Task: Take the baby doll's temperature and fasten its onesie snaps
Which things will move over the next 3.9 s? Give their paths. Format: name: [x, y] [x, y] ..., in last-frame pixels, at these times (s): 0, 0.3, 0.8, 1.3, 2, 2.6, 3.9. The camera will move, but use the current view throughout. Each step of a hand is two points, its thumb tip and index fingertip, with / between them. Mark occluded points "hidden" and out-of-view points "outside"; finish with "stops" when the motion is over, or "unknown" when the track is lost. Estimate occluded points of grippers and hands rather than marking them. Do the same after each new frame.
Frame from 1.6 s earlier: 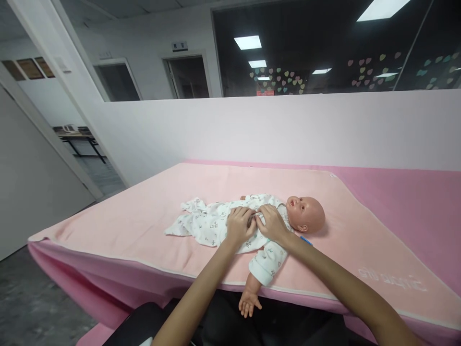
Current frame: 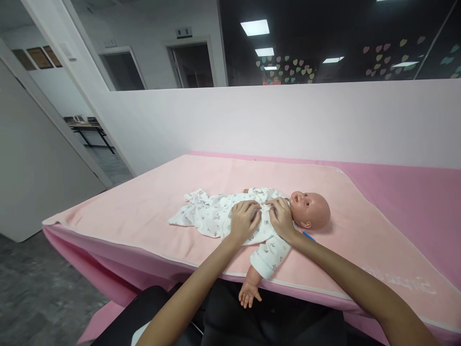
left hand: [259, 212]/[262, 210] [241, 210]/[244, 204] [233, 216]/[237, 209] [230, 214]/[238, 211] [244, 217]/[246, 214] [245, 216]/[243, 218] [235, 217]/[230, 221]
right hand: [272, 208]/[265, 206] [277, 207]/[266, 202] [248, 213]/[247, 211] [249, 211]/[249, 214] [249, 213]/[248, 216] [249, 212]/[248, 214] [258, 216]/[253, 208]

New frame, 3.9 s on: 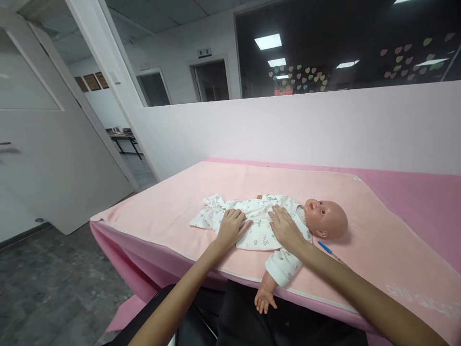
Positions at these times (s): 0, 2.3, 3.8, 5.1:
left hand: [250, 221]/[246, 225] [246, 190]/[240, 200] [264, 193]/[260, 202] [288, 214]/[291, 214]

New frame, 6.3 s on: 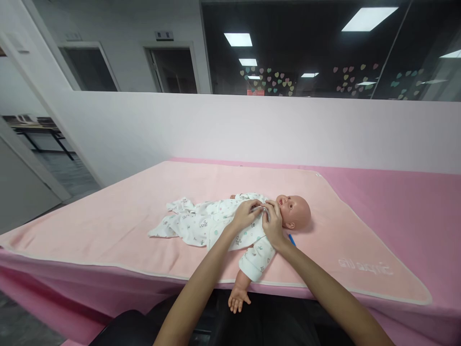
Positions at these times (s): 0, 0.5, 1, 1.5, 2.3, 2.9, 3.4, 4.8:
left hand: [261, 209]/[265, 208] [260, 212]/[266, 208] [260, 211]/[262, 210] [258, 213]/[261, 212] [247, 217]/[248, 216] stops
right hand: [267, 212]/[259, 206] [267, 213]/[258, 206] [267, 213]/[259, 207] [267, 215]/[258, 213] [258, 218]/[252, 214] stops

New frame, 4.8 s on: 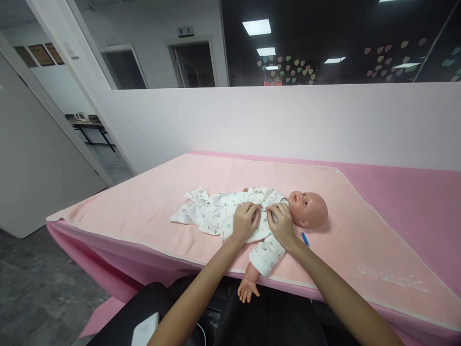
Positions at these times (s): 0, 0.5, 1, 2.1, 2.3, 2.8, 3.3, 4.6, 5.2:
left hand: [258, 210]/[262, 209] [258, 213]/[263, 212] [259, 215]/[262, 211] [259, 212]/[261, 210] [258, 212]/[261, 209] [254, 212]/[257, 207] [240, 214]/[242, 212] [243, 214]/[247, 211] [242, 214]/[248, 206]

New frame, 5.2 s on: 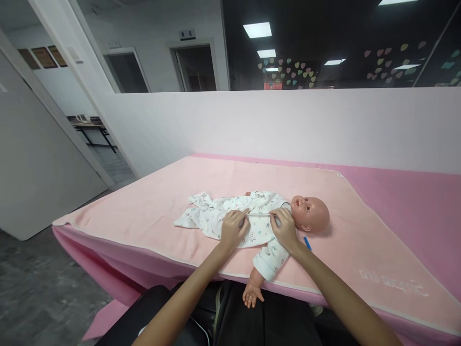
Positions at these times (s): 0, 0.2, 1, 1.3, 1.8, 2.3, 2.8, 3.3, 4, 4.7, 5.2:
blue-tipped thermometer: [310, 248] [310, 248] [310, 248] [310, 248] [310, 248] [310, 248] [310, 248] [310, 248] [307, 250] [277, 199] [272, 197]
left hand: [246, 219]/[251, 211] [248, 219]/[249, 209] [247, 219]/[251, 213] [248, 220]/[251, 215] [248, 219]/[249, 220] [246, 221]/[248, 217] [242, 220]/[245, 216] [264, 204]/[269, 205] [263, 185]/[257, 192] [266, 181]/[267, 183] [270, 187]/[271, 188]
right hand: [274, 217]/[269, 217] [274, 216]/[269, 217] [274, 216]/[269, 217] [274, 216]/[269, 216] [274, 216]/[269, 216] [274, 216]/[269, 216] [274, 216]/[269, 216] [273, 216]/[268, 217] [322, 266]/[324, 277] [288, 200]/[291, 207] [278, 193]/[278, 191]

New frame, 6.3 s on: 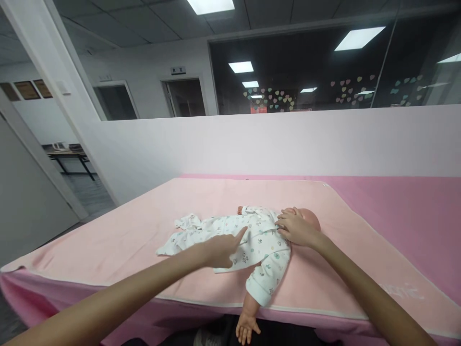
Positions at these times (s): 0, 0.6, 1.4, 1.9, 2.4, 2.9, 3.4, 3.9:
left hand: [229, 254]/[249, 230] [256, 204]/[255, 210] [255, 207]/[251, 216] [255, 206]/[251, 216] [255, 206]/[251, 216] [255, 206]/[251, 216] [253, 206]/[252, 213] [277, 228]/[273, 221]
right hand: [279, 226]/[280, 233] [300, 205]/[294, 211] [300, 209]/[297, 209] [306, 206]/[298, 211] unknown

